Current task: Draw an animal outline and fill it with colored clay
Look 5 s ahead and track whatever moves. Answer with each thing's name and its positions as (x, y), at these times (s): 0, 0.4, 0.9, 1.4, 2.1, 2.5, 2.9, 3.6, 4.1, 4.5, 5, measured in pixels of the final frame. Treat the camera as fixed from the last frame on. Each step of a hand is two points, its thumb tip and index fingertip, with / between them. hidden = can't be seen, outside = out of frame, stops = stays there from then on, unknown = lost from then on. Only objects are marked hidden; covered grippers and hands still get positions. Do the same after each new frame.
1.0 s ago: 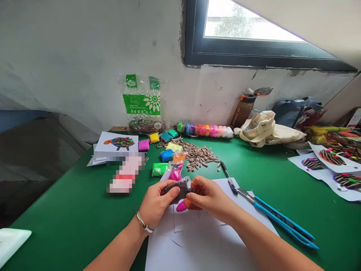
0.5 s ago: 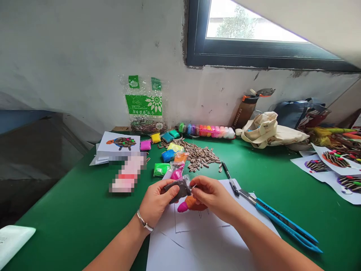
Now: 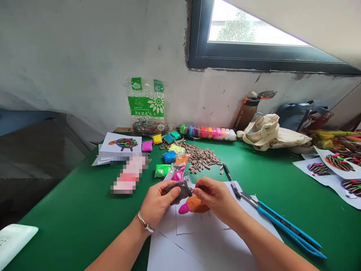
dark gray clay packet: (178, 191) (178, 191) (170, 182) (163, 178) stops
small dark clay piece: hidden (192, 185) (199, 180) (198, 180) (191, 189) stops
left hand: (183, 188)/(182, 186) (182, 187)/(181, 185) (172, 178)/(171, 176) (169, 178)/(166, 166) (195, 187)/(198, 191) (193, 188)/(196, 196) stops
right hand: (195, 190)/(197, 193) (196, 189)/(192, 189) (198, 182)/(198, 188) (197, 181)/(197, 185) (194, 191)/(186, 193) (192, 193)/(185, 191) (192, 192)/(183, 192) (192, 192)/(186, 193) (192, 191)/(186, 192) (192, 191)/(188, 197) (192, 192)/(187, 196)

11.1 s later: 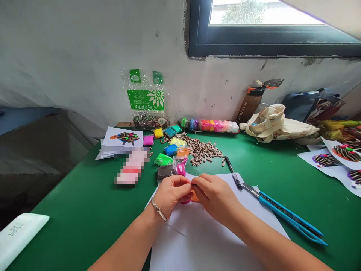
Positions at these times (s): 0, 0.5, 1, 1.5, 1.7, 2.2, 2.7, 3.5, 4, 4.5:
small dark clay piece: (192, 183) (194, 180) (198, 178) (197, 179) (196, 177) (197, 178) (197, 176) (196, 179) (203, 181) (204, 185)
left hand: (199, 184)/(192, 186) (198, 184)/(192, 184) (197, 181)/(193, 180) (195, 179)/(192, 182) (195, 179)/(192, 182) (195, 178)/(190, 185) (194, 177)/(189, 182) (194, 178)/(191, 184) stops
right hand: (196, 185)/(195, 193) (197, 183)/(195, 186) (197, 179)/(197, 182) (196, 180)/(197, 185) (197, 179)/(194, 179) (196, 178)/(199, 185) (197, 175)/(198, 182) (197, 179)/(196, 183) (203, 185)/(201, 187) (206, 189)/(203, 190)

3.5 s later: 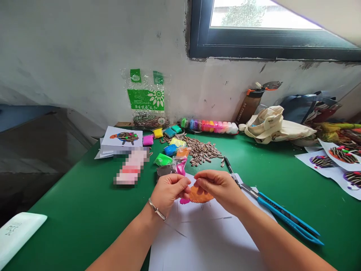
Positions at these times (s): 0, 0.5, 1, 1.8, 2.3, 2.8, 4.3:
small dark clay piece: (196, 178) (203, 181) (203, 184) (205, 180) stops
left hand: (194, 177)/(191, 184) (194, 178)/(190, 180) (196, 180)/(191, 181) (207, 193)/(205, 197) (207, 194)/(205, 199) stops
right hand: (197, 179)/(196, 182) (203, 185)/(201, 187) (206, 189)/(203, 190) (207, 193)/(198, 192) (206, 198)/(197, 191) (207, 194)/(196, 192) (208, 193)/(197, 192)

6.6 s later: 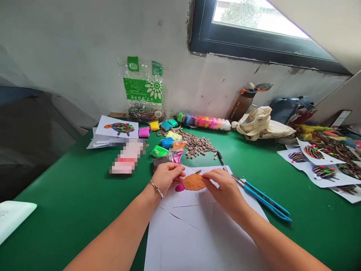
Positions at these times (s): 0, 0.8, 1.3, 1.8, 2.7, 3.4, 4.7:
small dark clay piece: (202, 178) (201, 189) (203, 192) stops
right hand: (204, 178)/(200, 180) (205, 190)/(201, 193) (215, 197)/(204, 190) (214, 199)/(203, 195) (213, 197)/(201, 189) (213, 199)/(202, 194) (213, 196)/(201, 190)

